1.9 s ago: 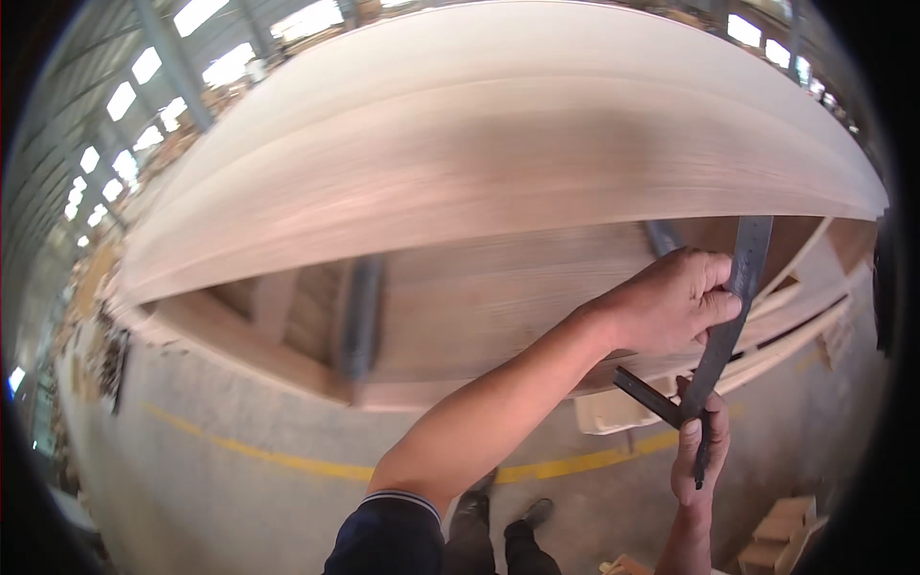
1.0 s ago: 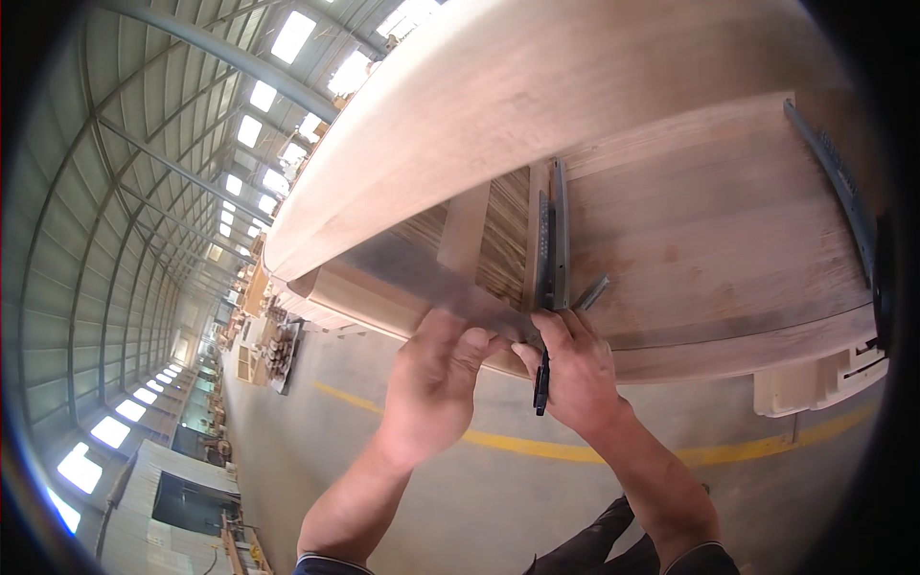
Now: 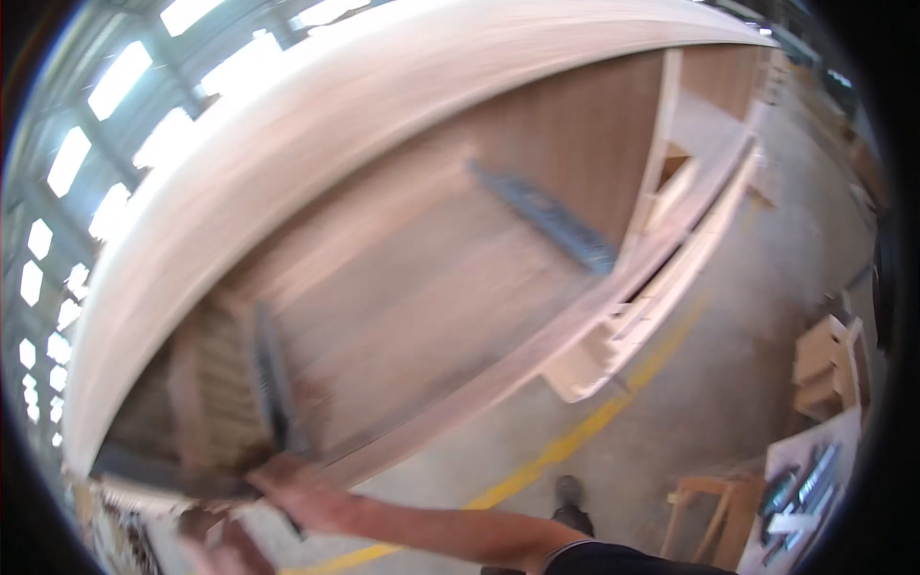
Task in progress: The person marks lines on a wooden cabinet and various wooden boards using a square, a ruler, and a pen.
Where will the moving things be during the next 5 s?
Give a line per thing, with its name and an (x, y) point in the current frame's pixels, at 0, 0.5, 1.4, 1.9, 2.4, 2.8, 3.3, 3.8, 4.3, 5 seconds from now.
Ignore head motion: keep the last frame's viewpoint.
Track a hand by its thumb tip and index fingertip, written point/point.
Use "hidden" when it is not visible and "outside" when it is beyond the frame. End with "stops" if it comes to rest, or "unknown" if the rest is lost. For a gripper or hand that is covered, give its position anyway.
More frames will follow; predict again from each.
steel try square: (187, 480) (198, 434) (219, 459) (218, 460) (226, 460) (226, 459) (222, 459) (223, 458) (223, 458) (294, 381)
black pen: (292, 520) (323, 490) (303, 480) (303, 484) (313, 500) (302, 497) (296, 494) (294, 491) (330, 490) (366, 468)
left hand: (251, 526)/(235, 505) (282, 473)/(275, 442) (177, 474)/(184, 437) (170, 467)/(180, 437) (168, 469)/(174, 438) (167, 466)/(172, 437) (166, 467)/(172, 441) (166, 467)/(172, 439) (169, 469)/(174, 439) (347, 549)/(320, 515)
right hand: (269, 491)/(261, 481) (302, 473)/(291, 461) (283, 481)/(273, 453) (278, 483)/(268, 453) (264, 492)/(257, 482) (254, 488)/(251, 480) (248, 487)/(248, 480) (250, 486)/(245, 478) (275, 475)/(271, 455) (317, 450)/(314, 448)

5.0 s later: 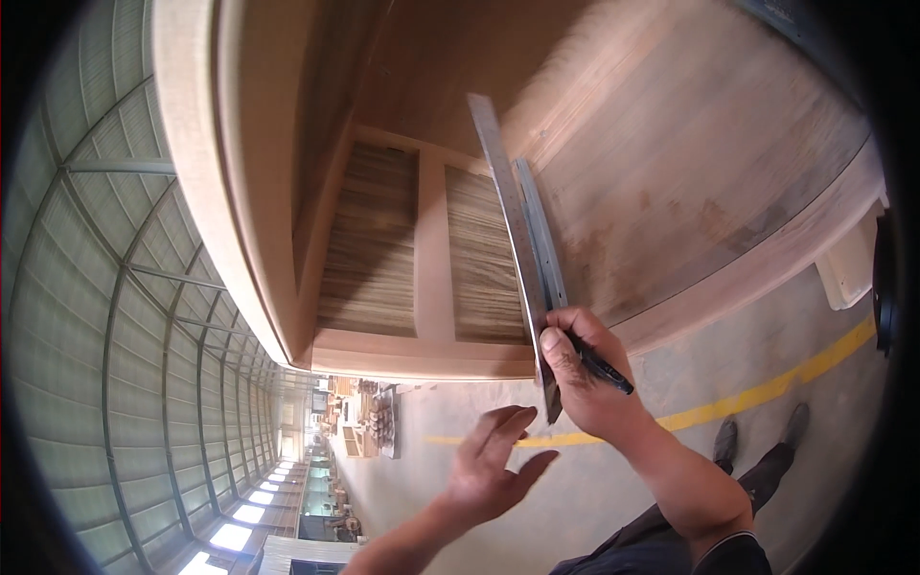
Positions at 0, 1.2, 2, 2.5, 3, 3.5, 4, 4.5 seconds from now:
steel try square: (523, 259) (454, 307) (451, 308) (452, 304) stops
black pen: (597, 364) (529, 410) (539, 418) (542, 418) (547, 419) (545, 415) (544, 417) (558, 306)
left hand: (551, 454)/(534, 414) (478, 388)/(495, 401) (480, 385)/(492, 395) (486, 383)/(500, 390) (491, 382)/(505, 391) stops
right hand: (544, 339)/(542, 337) (513, 406)/(504, 376) (524, 409)/(513, 395) (531, 409)/(516, 400) (533, 412)/(522, 399) (533, 407)/(522, 398) (530, 410)/(521, 399) (502, 285)/(492, 272)

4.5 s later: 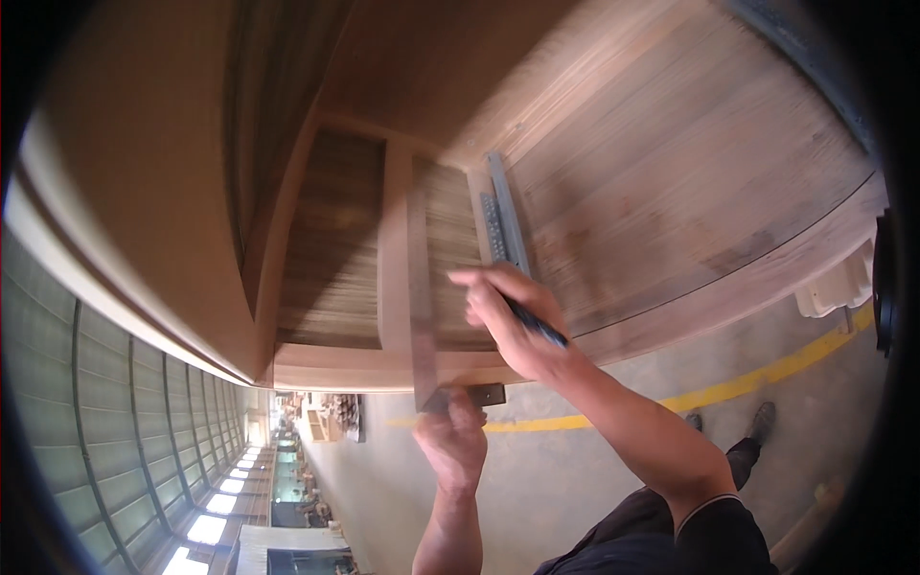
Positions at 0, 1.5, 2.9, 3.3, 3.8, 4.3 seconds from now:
steel try square: (421, 305) (436, 353) (673, 326) (630, 326) (618, 318) (681, 332)
black pen: (529, 318) hidden (684, 409) (652, 429) (628, 419) (663, 447)
left hand: (452, 391)/(469, 405) (465, 393)/(477, 409) (651, 467)/(652, 467) (624, 472)/(627, 467) (606, 453)/(609, 454) (635, 478)/(635, 476)
right hand: (469, 295)/(458, 279) (425, 189)/(424, 194) (651, 402)/(642, 397) (613, 427)/(615, 428) (588, 408)/(591, 408) (631, 427)/(631, 423)

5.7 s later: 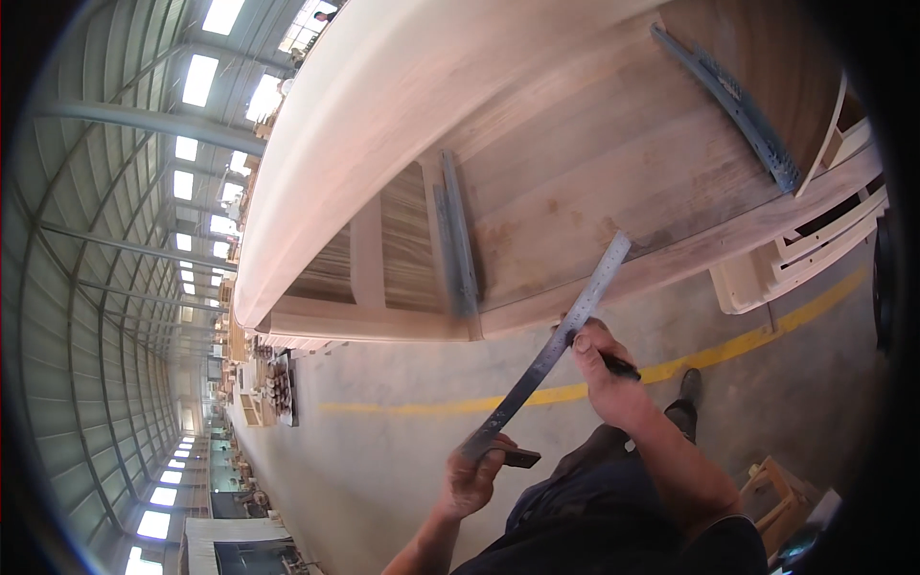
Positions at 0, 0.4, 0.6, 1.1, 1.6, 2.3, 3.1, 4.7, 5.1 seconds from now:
steel try square: (546, 359) (439, 388) (381, 368) (372, 339) (375, 332) (375, 331) (374, 323) (449, 328) (683, 232)
black pen: (611, 361) (576, 322) (514, 336) (489, 339) (492, 336) (493, 336) (486, 339) (560, 367) (708, 315)
left hand: (496, 449)/(508, 448) (357, 461)/(374, 469) (300, 427)/(303, 416) (305, 367)/(306, 364) (313, 348)/(322, 356) (310, 350)/(303, 359) (304, 344)/(283, 308) (307, 361)/(300, 327) (615, 225)/(616, 167)
right hand: (577, 338)/(568, 340) (546, 329)/(548, 342) (489, 350)/(490, 359) (466, 345)/(467, 361) (472, 339)/(470, 357) (471, 337)/(464, 355) (465, 343)/(460, 357) (540, 371)/(569, 361) (717, 319)/(739, 277)

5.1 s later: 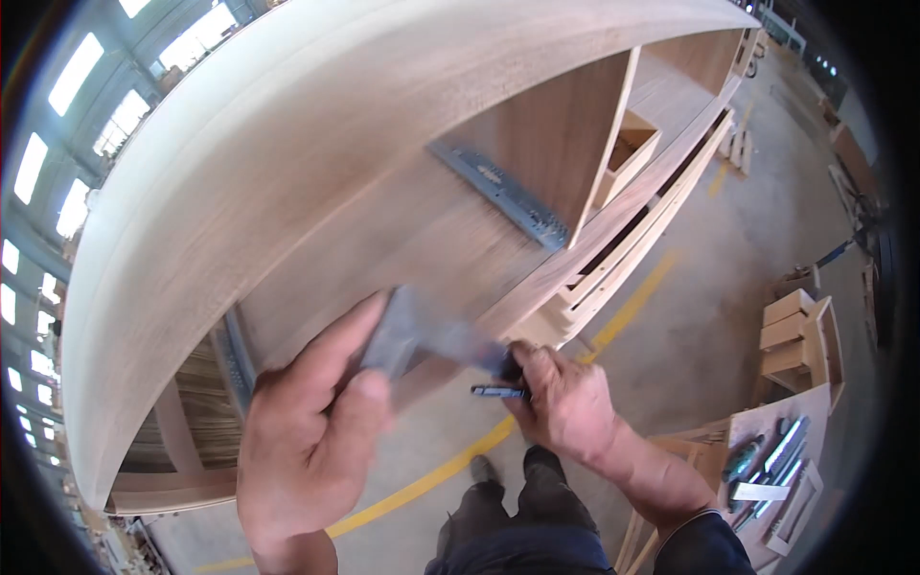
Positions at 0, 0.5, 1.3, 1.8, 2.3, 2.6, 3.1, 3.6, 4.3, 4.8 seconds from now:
steel try square: (443, 338) (643, 159) (618, 151) (600, 192) (606, 182) (606, 181) (606, 182) (609, 183) (623, 155) (661, 276)
black pen: (500, 391) (611, 214) (595, 203) (578, 142) (541, 126) (546, 126) (547, 131) (554, 133) (755, 179) (765, 361)
left hand: (362, 367)/(356, 306) (540, 237)/(543, 214) (596, 240)/(581, 199) (599, 231)/(587, 198) (601, 233)/(584, 195) (591, 233)/(589, 200) (594, 232)/(587, 195) (596, 232)/(588, 192) (599, 241)/(587, 201) (573, 300)/(565, 272)
right hand: (513, 389)/(520, 347) (609, 226)/(626, 230) (599, 212)/(617, 219) (544, 162)/(609, 169) (560, 158)/(595, 142) (566, 158)/(601, 142) (566, 163)/(604, 146) (565, 163)/(600, 144) (725, 157)/(727, 160) (742, 335)/(738, 344)

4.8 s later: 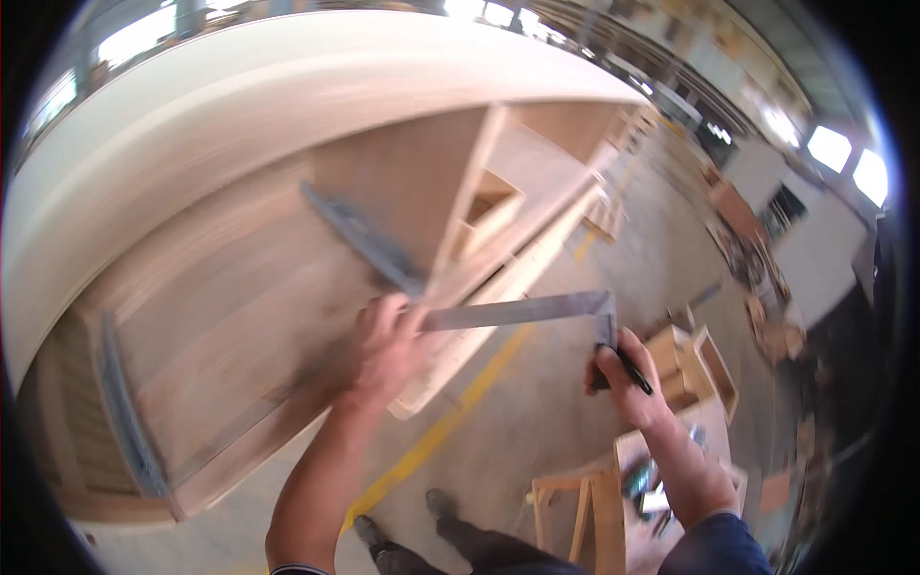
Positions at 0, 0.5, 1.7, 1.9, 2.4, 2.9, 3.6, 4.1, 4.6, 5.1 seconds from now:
steel try square: (517, 310) (591, 481) outside outside outside outside outside outside outside (656, 513)
black pen: (632, 369) (630, 540) outside outside outside outside outside outside outside (663, 568)
left hand: (436, 339)/(427, 313) (515, 465)/(524, 447) outside outside outside outside outside outside (676, 570)/(683, 562) (631, 460)/(624, 451)
right hand: (604, 352)/(602, 361) (626, 521)/(615, 529) outside outside outside outside outside outside outside (658, 556)/(655, 555)

